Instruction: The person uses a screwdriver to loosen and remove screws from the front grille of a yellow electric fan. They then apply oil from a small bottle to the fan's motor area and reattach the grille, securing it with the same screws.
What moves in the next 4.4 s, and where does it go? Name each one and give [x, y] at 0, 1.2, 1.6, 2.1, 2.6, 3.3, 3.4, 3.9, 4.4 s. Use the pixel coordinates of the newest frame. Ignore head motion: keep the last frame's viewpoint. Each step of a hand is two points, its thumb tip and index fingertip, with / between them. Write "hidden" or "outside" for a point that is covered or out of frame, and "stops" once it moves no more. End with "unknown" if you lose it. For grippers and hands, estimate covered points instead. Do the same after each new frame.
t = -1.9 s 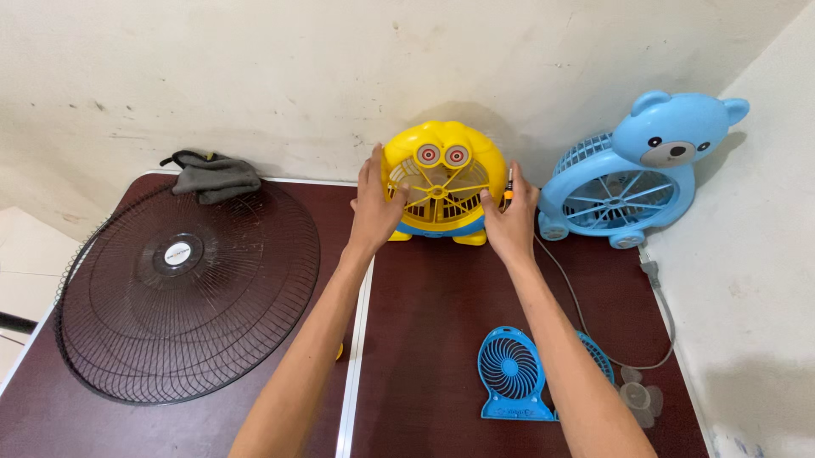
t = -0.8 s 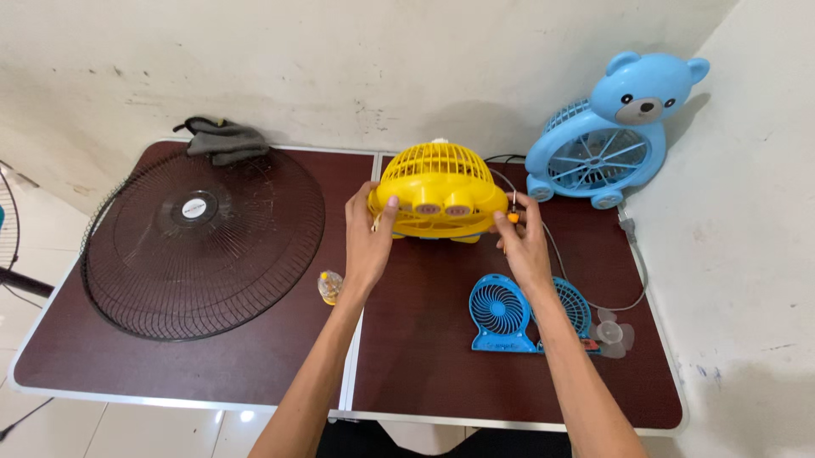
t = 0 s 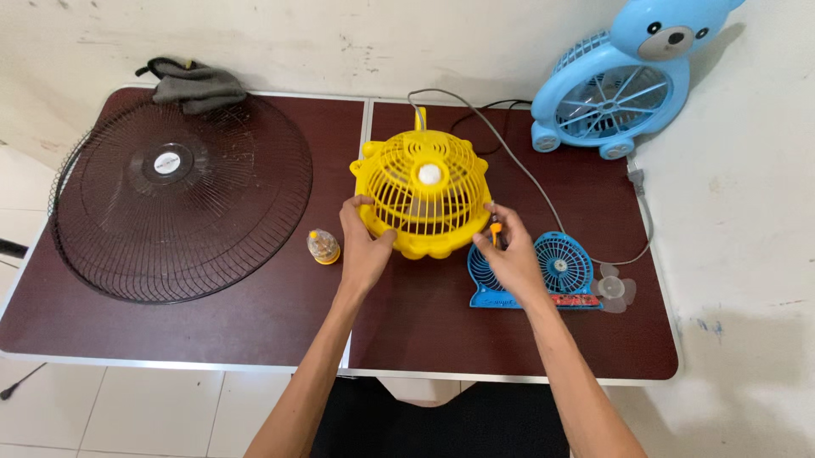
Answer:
yellow electric fan: [423, 191] [420, 208] stops
orange and black screwdriver: [495, 229] [494, 256] [488, 246] [490, 258] [410, 296] [349, 284] [347, 281] [345, 278] [481, 329]
small clear bottle with yellow base: [323, 247] [323, 247] [323, 247] [323, 247] [323, 247] [323, 247] [323, 247] [330, 259] [467, 301]
left hand: [391, 232]/[366, 198] [391, 260]/[357, 222] [410, 269]/[362, 210] [390, 275]/[358, 229] [325, 271]/[292, 244] [293, 279]/[293, 230] [292, 278]/[292, 229] [290, 281]/[295, 235] [408, 272]/[428, 239]
right hand: [472, 236]/[483, 203] [484, 263]/[488, 233] [481, 251]/[483, 227] [483, 256]/[485, 232] [392, 290]/[393, 276] [333, 280]/[350, 240] [327, 278]/[348, 239] [321, 270]/[340, 242] [452, 314]/[476, 288]

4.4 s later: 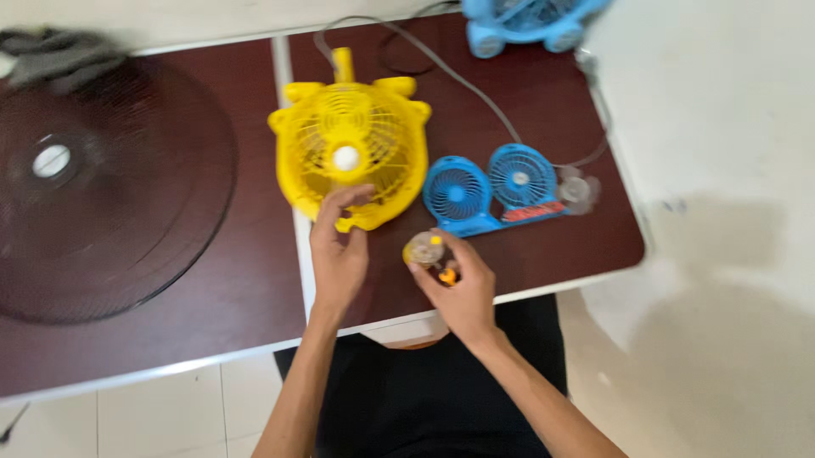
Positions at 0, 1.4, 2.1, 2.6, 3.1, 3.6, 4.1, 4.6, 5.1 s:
yellow electric fan: [350, 150] [350, 150] [350, 150] [357, 157] [358, 164] [350, 155] [357, 172] stops
orange and black screwdriver: [447, 274] [643, 237] [536, 212] [441, 182] [431, 167] [432, 171] [433, 172] [441, 195] [448, 190]
small clear bottle with yellow base: [425, 249] [633, 205] [625, 211] stops
left hand: [356, 232]/[367, 191] [595, 211]/[618, 179] [465, 190]/[479, 155] [327, 178]/[281, 138] [351, 191]/[285, 145] [350, 200]/[274, 149] [353, 199]/[285, 152] [391, 206]/[390, 166] [401, 205]/[400, 165]
right hand: [414, 264]/[434, 231] [614, 218]/[658, 194] [512, 201]/[522, 169] [412, 174]/[425, 133] [396, 192]/[409, 128] [394, 198]/[405, 127] [399, 197]/[410, 135] [443, 204]/[434, 175] [431, 202]/[436, 191]

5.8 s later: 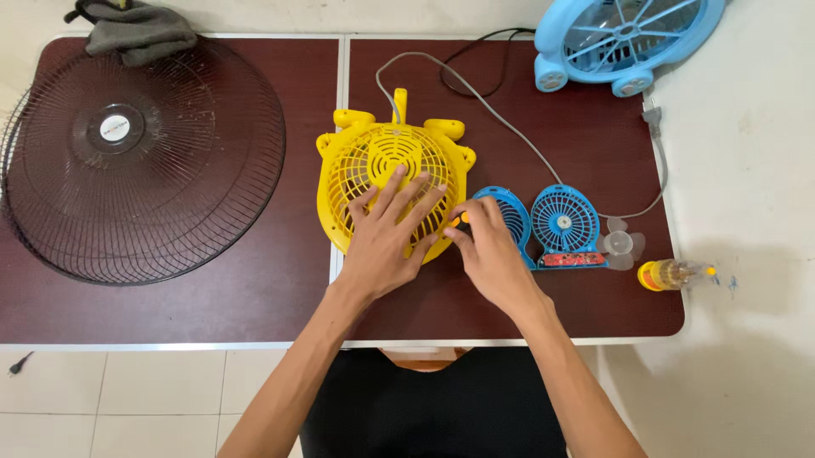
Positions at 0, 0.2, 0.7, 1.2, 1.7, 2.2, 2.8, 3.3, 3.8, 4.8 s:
left hand: [431, 240]/[441, 193] [424, 237]/[426, 195] [424, 234]/[426, 197] [422, 231]/[425, 196] [419, 235]/[423, 201] [418, 237]/[422, 205] [422, 234]/[424, 201] [421, 231]/[424, 198] [419, 231]/[423, 196] [414, 231]/[417, 197]
right hand: [447, 231]/[453, 215] [452, 228]/[456, 220] [450, 236]/[450, 219] [473, 239]/[447, 222] [453, 238]/[456, 216] [455, 234]/[461, 214] [441, 238]/[449, 216] [441, 238]/[448, 216] [467, 237]/[444, 224] [455, 237]/[452, 230]

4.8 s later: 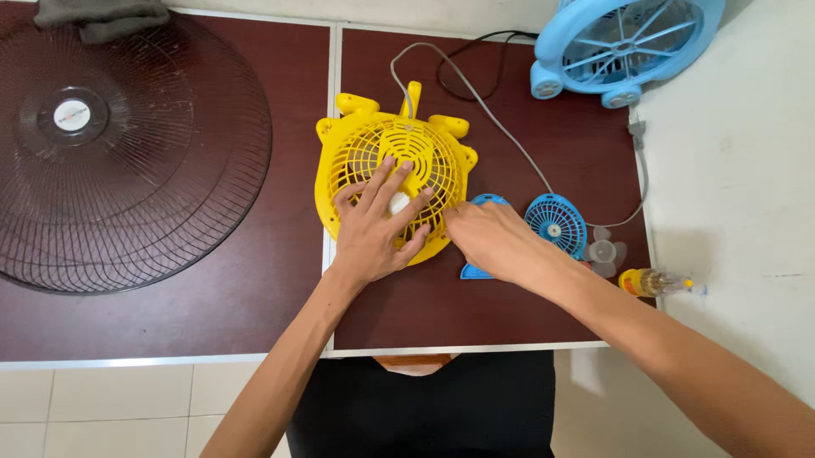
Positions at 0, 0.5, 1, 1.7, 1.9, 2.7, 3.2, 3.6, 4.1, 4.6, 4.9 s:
right hand: [464, 233]/[461, 226] [452, 236]/[460, 220] [464, 238]/[443, 220] [468, 238]/[446, 220] [472, 246]/[446, 227] [455, 246]/[446, 228] [469, 245]/[444, 219] [470, 241]/[454, 215] [452, 240]/[452, 210] [458, 229]/[456, 213] [469, 229]/[452, 200]

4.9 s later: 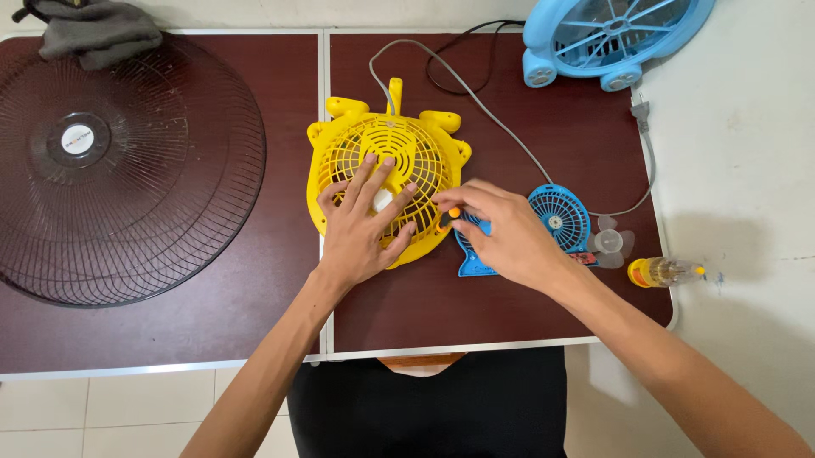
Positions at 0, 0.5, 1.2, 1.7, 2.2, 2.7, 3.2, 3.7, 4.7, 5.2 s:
right hand: [455, 227]/[436, 198] [452, 222]/[438, 195] [453, 222]/[439, 195] [449, 218]/[440, 195] [452, 219]/[441, 203] [452, 220]/[442, 203] [447, 220]/[442, 199] [445, 218]/[440, 199] [444, 219]/[441, 200] [439, 223]/[441, 200]

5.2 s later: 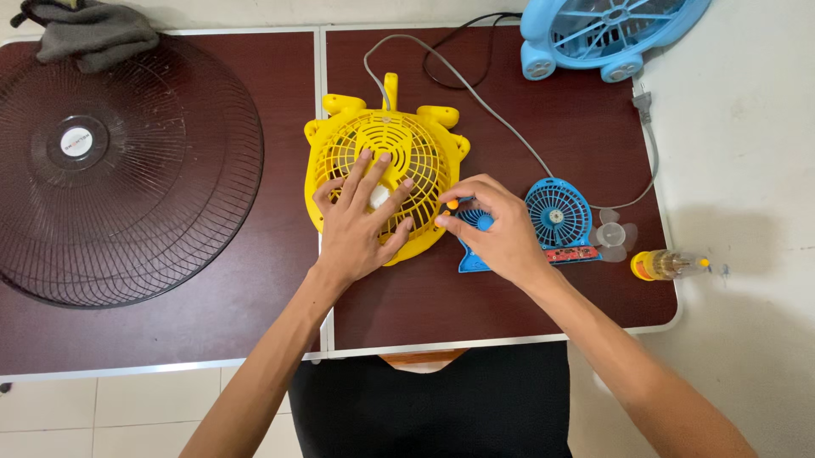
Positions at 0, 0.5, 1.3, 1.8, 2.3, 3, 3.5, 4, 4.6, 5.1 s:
right hand: [441, 222]/[442, 198] [448, 213]/[448, 193] [450, 216]/[444, 201] [447, 213]/[441, 194] [451, 215]/[442, 191] [448, 214]/[443, 190] [450, 210]/[443, 192] [457, 206]/[447, 189] [456, 206]/[446, 190] [447, 214]/[442, 192]

